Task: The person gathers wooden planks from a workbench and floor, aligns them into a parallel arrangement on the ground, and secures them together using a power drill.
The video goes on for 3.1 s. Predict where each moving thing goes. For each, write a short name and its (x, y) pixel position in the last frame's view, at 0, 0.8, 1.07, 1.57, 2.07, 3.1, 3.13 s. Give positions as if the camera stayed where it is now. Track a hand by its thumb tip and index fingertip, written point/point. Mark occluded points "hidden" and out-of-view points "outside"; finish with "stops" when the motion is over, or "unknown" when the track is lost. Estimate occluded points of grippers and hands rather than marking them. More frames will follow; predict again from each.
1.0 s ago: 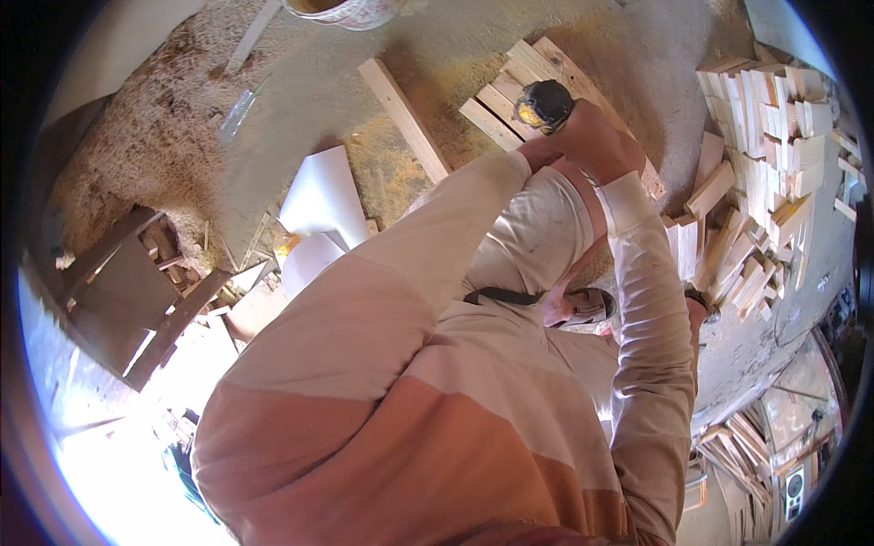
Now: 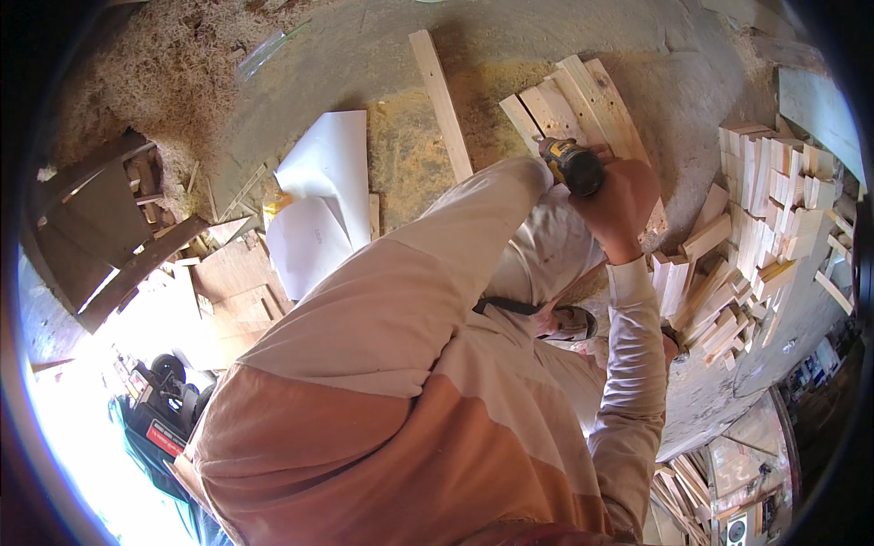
yellow and black power drill: (572, 164) (535, 162) (538, 160) (572, 139) (561, 145) (591, 511) (579, 511)
left hand: (591, 177)/(606, 163) (586, 176)/(601, 164) (573, 164)/(582, 149) (593, 163)/(599, 149) (584, 170)/(586, 155) (585, 157)/(587, 145) (584, 151)/(585, 140)
right hand: (575, 194)/(584, 178) (558, 182)/(562, 174) (547, 176)/(552, 176) (557, 170)/(577, 164) (557, 173)/(569, 170) (585, 491)/(594, 495) (577, 493)/(584, 496)

